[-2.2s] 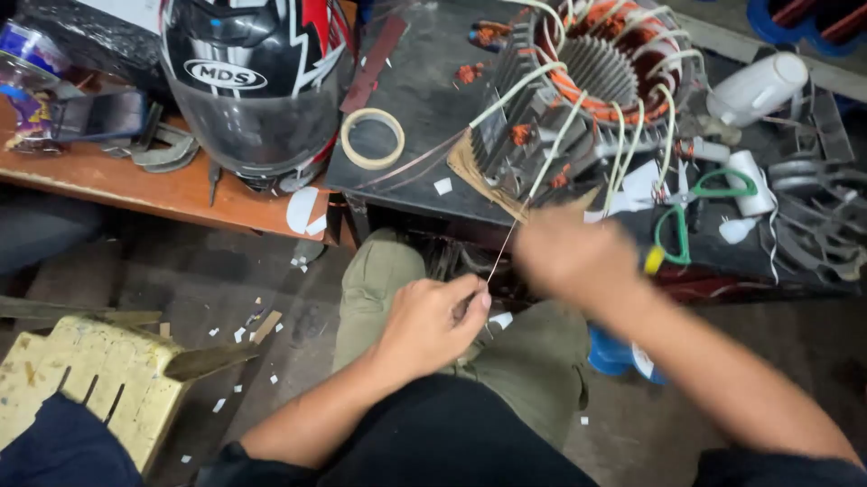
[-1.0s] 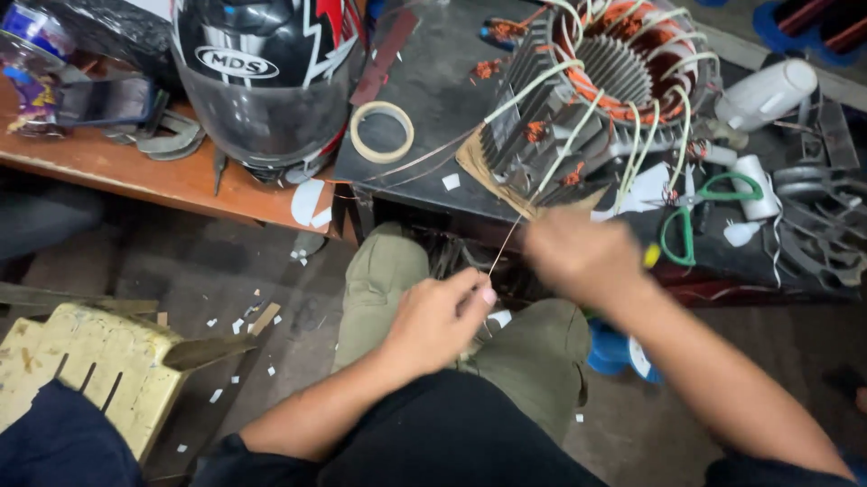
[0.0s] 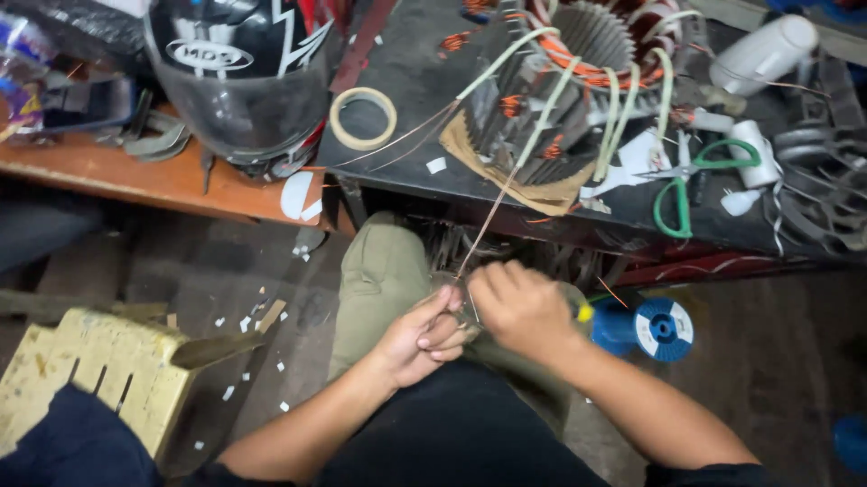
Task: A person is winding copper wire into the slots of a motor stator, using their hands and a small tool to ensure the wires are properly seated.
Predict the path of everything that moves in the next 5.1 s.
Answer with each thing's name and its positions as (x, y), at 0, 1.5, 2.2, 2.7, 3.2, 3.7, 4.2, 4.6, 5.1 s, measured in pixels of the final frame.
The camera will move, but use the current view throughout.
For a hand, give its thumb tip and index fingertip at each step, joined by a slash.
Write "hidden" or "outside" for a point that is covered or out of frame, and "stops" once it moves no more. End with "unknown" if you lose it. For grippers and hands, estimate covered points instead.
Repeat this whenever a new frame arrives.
yellow and black utility knife: (577, 310) (606, 344) (661, 265) (643, 377) (597, 381) (577, 362) (521, 308) (506, 345) (520, 362)
copper wire lead with white sleeve: (512, 176) (585, 173) (557, 107) (610, 178) (610, 178) (610, 178) (544, 157) (549, 170) (520, 150)
bunch of white-sleeved wire leads: (627, 119) (627, 119) (627, 119) (672, 65) (685, 67) (699, 69) stops
left hand: (446, 288)/(452, 306) (532, 131)/(523, 138) (514, 111)/(504, 130) (625, 136)/(667, 134) unknown
right hand: (478, 289)/(478, 279) (606, 289)/(607, 288) (642, 265)/(648, 263) (650, 322)/(647, 319) (585, 330)/(584, 334) (554, 329)/(555, 327) (521, 238)/(505, 241) (514, 291)/(501, 292) (540, 308)/(534, 306)

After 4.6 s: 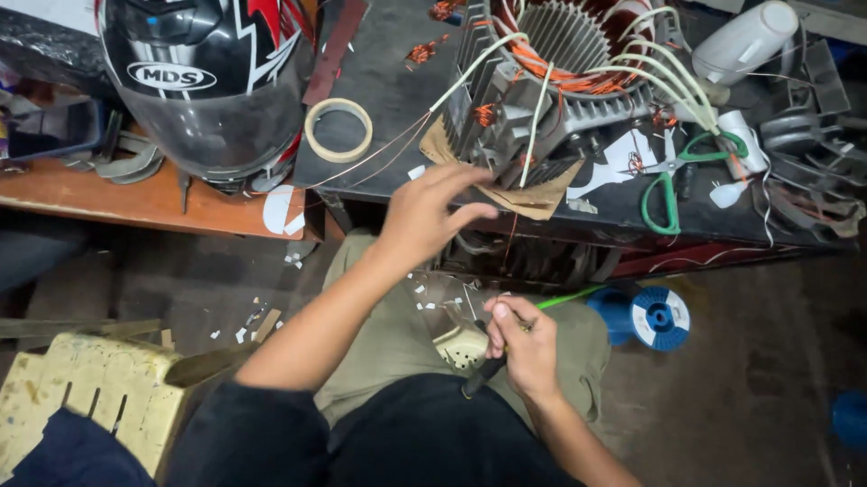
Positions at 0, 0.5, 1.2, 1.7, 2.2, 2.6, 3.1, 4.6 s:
yellow and black utility knife: (493, 361) (511, 371) (514, 354) (527, 344) (526, 341) (526, 335) (600, 300) (590, 300)
copper wire lead with white sleeve: (522, 188) (495, 164) stops
left hand: (499, 211)/(497, 179) (377, 289)/(354, 264) (324, 288)/(323, 274) (139, 177)/(64, 131) (271, 248)/(292, 230) (347, 258)/(317, 243) (346, 251)/(321, 246) (343, 251)/(318, 249)
right hand: (498, 305)/(486, 306) (529, 316)/(523, 314) (503, 356)/(514, 324) (516, 343)/(523, 325) (514, 340)/(523, 325) (514, 336)/(522, 322) (588, 297)/(605, 287) (579, 304)/(587, 305)

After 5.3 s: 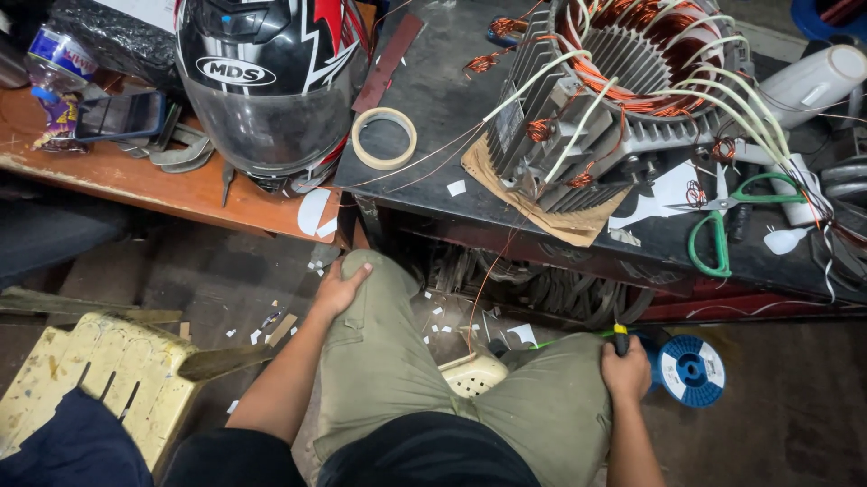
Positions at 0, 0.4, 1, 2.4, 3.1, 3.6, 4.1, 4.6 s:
yellow and black utility knife: (620, 341) (620, 341) (620, 346) (613, 211) (711, 272) (705, 278) (725, 299) (649, 350)
copper wire lead with white sleeve: (546, 183) (546, 183) (546, 183) (559, 259) (565, 216) (554, 212) (557, 219) (551, 213)
left hand: (369, 263)/(343, 260) (369, 264)/(344, 261) (389, 279)/(387, 277) (516, 349)/(511, 353) (513, 373)/(506, 374) (507, 371)/(497, 374) (477, 364)/(473, 354) (474, 365)/(471, 346)
right hand: (608, 345)/(618, 346) (607, 345)/(618, 345) (608, 347)/(624, 345) (587, 195)/(619, 237) (586, 245)/(592, 258) (580, 250)/(584, 255) (580, 279)/(582, 282) (540, 324)/(543, 326)

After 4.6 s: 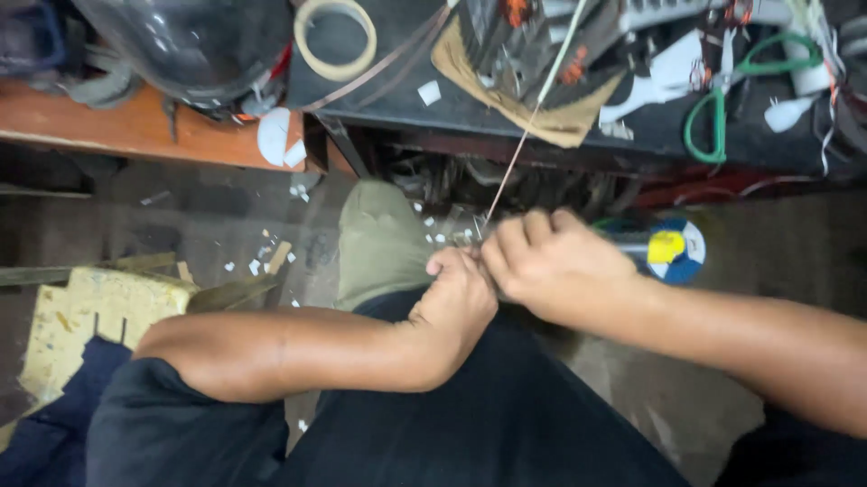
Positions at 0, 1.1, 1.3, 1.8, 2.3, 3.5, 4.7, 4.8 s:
yellow and black utility knife: (637, 248) (674, 154) (624, 217) (629, 208) (675, 157) (672, 184) (654, 217) (635, 242)
copper wire lead with white sleeve: (536, 106) (521, 112) (523, 115) (519, 111) stops
left hand: (464, 278)/(461, 259) (438, 271)/(441, 286) (435, 272)/(438, 285) (445, 279)/(447, 291) (462, 280)/(464, 295) (469, 278)/(464, 287) (475, 288)/(462, 290) (471, 292)/(461, 288)
right hand: (527, 233)/(530, 234) (541, 135)/(554, 145) (499, 221)/(504, 216) (510, 195)/(522, 196) (536, 159)/(544, 163) (547, 157)/(550, 156) (542, 182)/(537, 164) (515, 228)/(518, 223)

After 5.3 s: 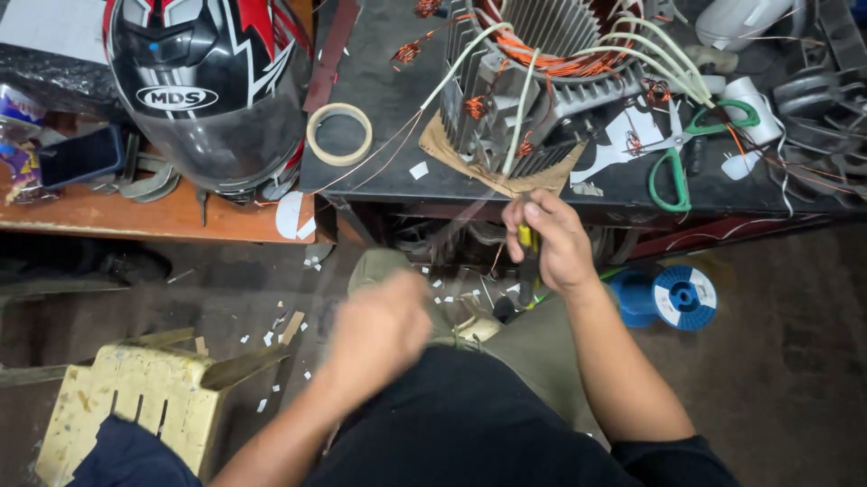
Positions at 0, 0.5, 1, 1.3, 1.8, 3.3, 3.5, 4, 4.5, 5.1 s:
yellow and black utility knife: (527, 254) (536, 270) (613, 263) (670, 191) (645, 225) (521, 262) (520, 262) (520, 261) (581, 239) (677, 203)
left hand: (413, 308)/(419, 300) (429, 245)/(426, 271) (482, 319)/(497, 310) (478, 320)/(492, 318) (470, 322)/(476, 317) (425, 293)/(430, 273) (420, 278)/(406, 250) (438, 310)/(441, 300) (497, 340)/(502, 335) (482, 351)/(486, 345)
right hand: (525, 208)/(518, 223) (535, 224)/(522, 237) (496, 281)/(500, 262) (526, 201)/(537, 199) (509, 252)/(515, 252) (512, 208)/(505, 222) (511, 209)/(505, 223) (515, 212)/(506, 227) (528, 287)/(532, 280) (538, 228)/(544, 231)

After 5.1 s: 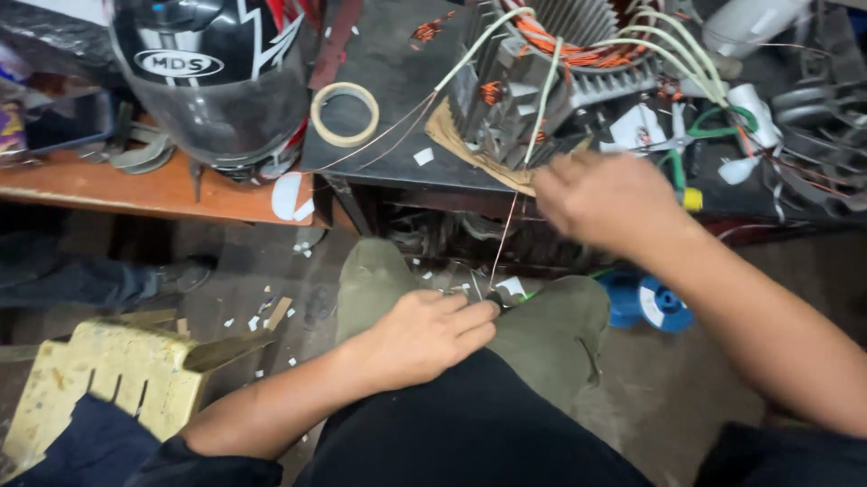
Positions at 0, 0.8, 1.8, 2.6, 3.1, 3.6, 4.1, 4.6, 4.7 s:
yellow and black utility knife: (683, 198) (643, 249) (612, 265) (682, 187) (629, 241) (641, 243) (653, 207) (653, 218) (636, 242)
copper wire lead with white sleeve: (526, 165) (521, 162) (517, 159) (523, 166) (517, 168) (519, 165) (514, 170) (516, 166) (507, 168)
left hand: (484, 336)/(487, 330) (462, 325)/(466, 327) (467, 326)/(462, 335) (470, 331)/(469, 333) (469, 332)/(463, 340) (468, 333)/(465, 339) (434, 324)/(466, 334) (434, 329)/(461, 336) (434, 334)/(462, 339)
right hand: (543, 217)/(549, 220) (526, 265)/(530, 260) (510, 269)/(511, 277) (549, 190)/(544, 194) (518, 256)/(521, 260) (533, 236)/(535, 257) (532, 194)/(540, 205) (510, 228)/(523, 238) (515, 216)/(532, 233)

